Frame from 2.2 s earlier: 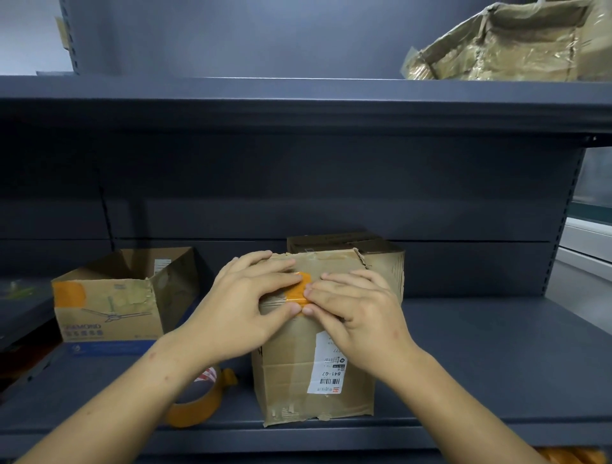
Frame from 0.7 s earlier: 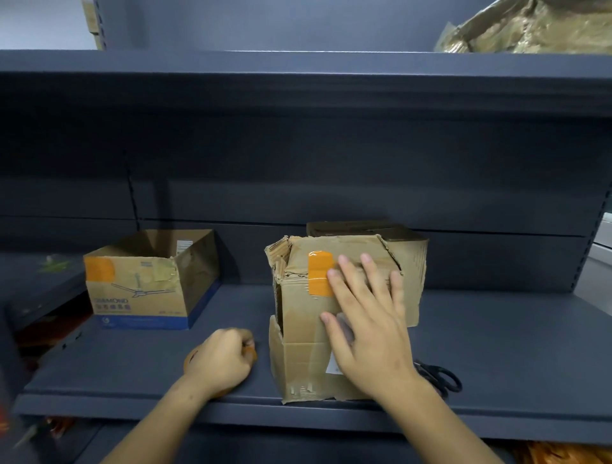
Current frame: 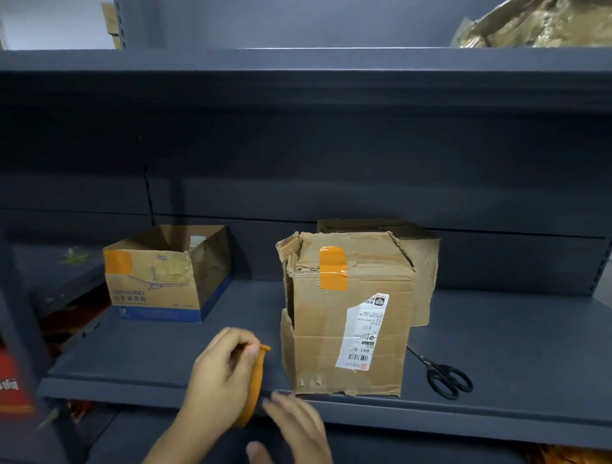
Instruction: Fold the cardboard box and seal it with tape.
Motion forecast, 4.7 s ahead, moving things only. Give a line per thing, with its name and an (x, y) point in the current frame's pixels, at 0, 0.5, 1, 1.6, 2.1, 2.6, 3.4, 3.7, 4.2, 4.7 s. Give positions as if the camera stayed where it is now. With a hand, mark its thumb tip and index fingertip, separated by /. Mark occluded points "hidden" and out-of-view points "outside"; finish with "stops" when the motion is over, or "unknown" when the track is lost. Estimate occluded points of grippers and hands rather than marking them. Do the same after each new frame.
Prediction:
orange tape roll: (246, 387) (284, 409) (315, 389) (313, 363) (311, 367) (312, 369) (315, 368) (319, 376) (321, 380) (327, 380)
left hand: (251, 344)/(259, 351) (281, 336)/(289, 338) (301, 221)/(308, 228) (300, 223)/(307, 223) (305, 240)/(313, 242) (318, 242)/(319, 247) (310, 270)/(319, 248) (319, 272)/(329, 247) (324, 274)/(336, 252) (315, 332)/(313, 325)
right hand: (240, 457)/(249, 418) (251, 425)/(252, 440) (310, 365)/(290, 381) (305, 330)/(292, 357) (300, 335)/(297, 366) (299, 338)/(299, 374) (304, 333)/(294, 358) (320, 353)/(302, 372) (327, 347)/(309, 369) (326, 357)/(312, 377)

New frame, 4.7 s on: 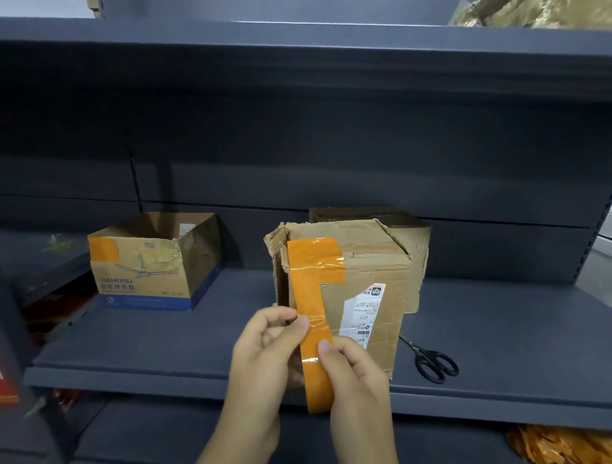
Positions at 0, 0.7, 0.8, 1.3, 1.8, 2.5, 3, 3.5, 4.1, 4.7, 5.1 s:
orange tape roll: (317, 365) (369, 374) (371, 370) (339, 356) (318, 353) (280, 365) (262, 362) (260, 356) (243, 352) (211, 335) (223, 336)
black-handled scissors: (429, 360) (429, 359) (428, 356) (445, 347) (443, 326) (406, 303) (371, 300) (373, 296) (376, 313) (463, 279) (443, 338)
left hand: (306, 319)/(303, 312) (310, 304)/(316, 301) (306, 300)/(316, 300) (302, 302)/(310, 307) (298, 305)/(304, 299) (296, 298)/(303, 305) (290, 295)/(297, 300) (286, 289)/(296, 294) (248, 310)/(252, 321) (222, 312)/(221, 307) (242, 320)/(244, 314)
right hand: (316, 343)/(301, 363) (429, 361)/(433, 361) (428, 360)/(437, 362) (451, 352)/(458, 366) (445, 363)/(432, 327) (420, 335)/(417, 316) (379, 325)/(378, 315) (382, 325)/(382, 310) (391, 341)/(382, 331) (466, 306)/(454, 291) (433, 345)/(451, 361)

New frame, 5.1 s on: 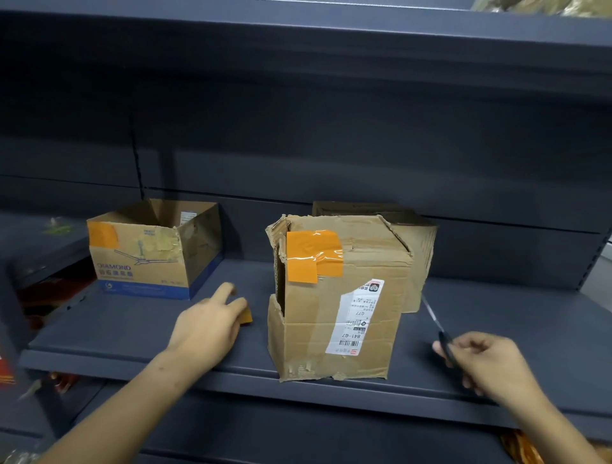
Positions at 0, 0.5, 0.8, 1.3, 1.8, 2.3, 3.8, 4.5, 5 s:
orange tape roll: (217, 332) (222, 332) (215, 335) (198, 344) stops
black-handled scissors: (445, 341) (422, 349) (421, 351) (422, 353) (422, 360) stops
left hand: (240, 313)/(242, 306) (248, 322)/(255, 315) (247, 317)/(255, 310) (223, 292)/(243, 279) (275, 247)/(280, 228) (311, 266)/(311, 241) (324, 284)/(303, 222) (305, 249)/(300, 222) (294, 245)/(307, 252)
right hand: (433, 346)/(451, 364) (428, 349)/(442, 353) (440, 354)/(442, 359) (430, 352)/(441, 361) (401, 245)/(390, 227) (347, 259)/(338, 243) (347, 269)/(344, 260) (394, 244)/(379, 238) (400, 290)/(405, 246)

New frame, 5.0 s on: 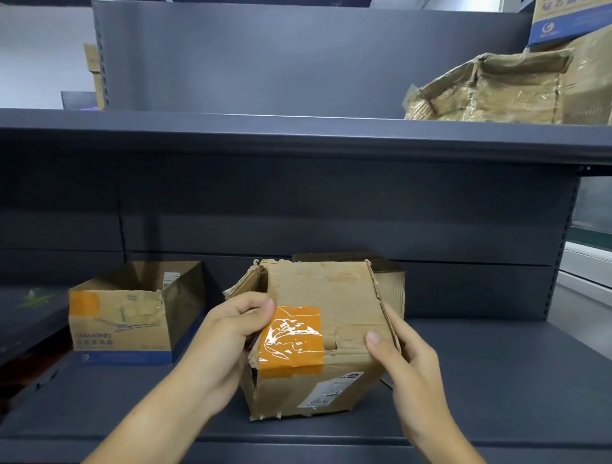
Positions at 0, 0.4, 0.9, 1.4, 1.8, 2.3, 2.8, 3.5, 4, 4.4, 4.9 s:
torn cardboard box with white shipping label: (316, 340) (318, 344) (316, 350) (325, 388) (325, 370) (316, 376) (314, 378) (319, 381) stops
left hand: (272, 305)/(284, 310) (276, 315)/(284, 311) (288, 348)/(289, 329) (286, 404)/(289, 381) (293, 430)/(297, 406) (289, 433)/(288, 402) (277, 411)/(270, 408) (279, 409)/(279, 366) (280, 406)/(281, 370) (291, 412)/(286, 366) (288, 410)/(291, 379)
right hand: (367, 339)/(372, 296) (358, 354)/(374, 308) (371, 365)/(378, 326) (378, 387)/(391, 345) (371, 386)/(371, 360) (364, 393)/(360, 364) (359, 388)/(354, 369) (359, 388)/(353, 361) (335, 393)/(329, 371) (329, 401)/(329, 365) (331, 396)/(326, 373)

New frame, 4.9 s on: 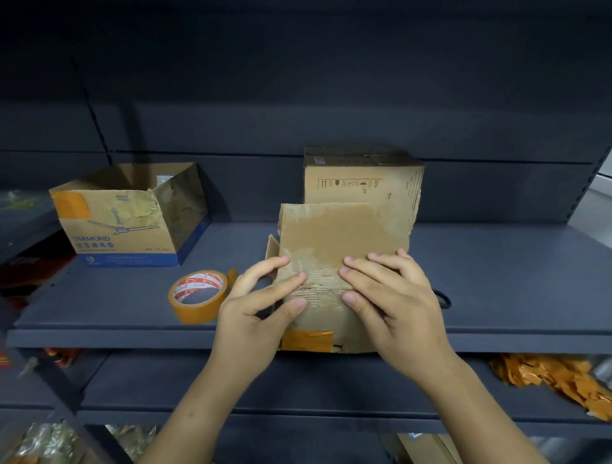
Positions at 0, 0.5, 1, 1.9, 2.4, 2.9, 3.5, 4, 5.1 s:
orange tape roll: (199, 296) (201, 298) (203, 294) (248, 382) (329, 371) (332, 372) (342, 380) (339, 376) (334, 382)
left hand: (303, 301)/(305, 272) (227, 252)/(227, 257) (226, 259)/(228, 266) (254, 279)/(257, 291) (325, 293)/(329, 292) (328, 286)/(322, 283) (325, 234)/(326, 241) (330, 236)/(327, 244) (332, 250)/(321, 210)
right hand: (349, 288)/(343, 267) (348, 290)/(344, 267) (348, 289)/(344, 263) (221, 387)/(227, 393) (308, 353)/(310, 389) (332, 374)/(313, 390) (340, 334)/(324, 367) (338, 333)/(321, 365) (330, 336)/(317, 362)

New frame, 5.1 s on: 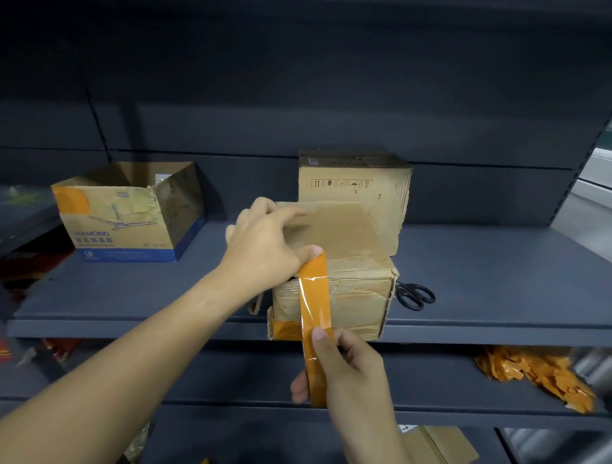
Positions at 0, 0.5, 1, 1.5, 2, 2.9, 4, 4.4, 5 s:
black-handled scissors: (411, 295) (411, 295) (411, 295) (411, 295) (417, 295) (408, 289) (414, 318) (405, 315) (395, 312)
left hand: (321, 244)/(312, 208) (322, 275)/(328, 263) (311, 288)/(312, 270) (309, 315)/(312, 311) (317, 320)/(313, 311) (310, 311)/(311, 312) (308, 305)/(305, 297) (307, 303)/(301, 296) (306, 306)/(306, 309)
right hand: (317, 324)/(305, 348) (323, 333)/(307, 345) (318, 340)/(306, 346) (317, 343)/(320, 361) (404, 291)/(406, 287) (411, 288)/(423, 294) (418, 346)/(423, 327) (402, 338)/(410, 324) (396, 331)/(398, 327)

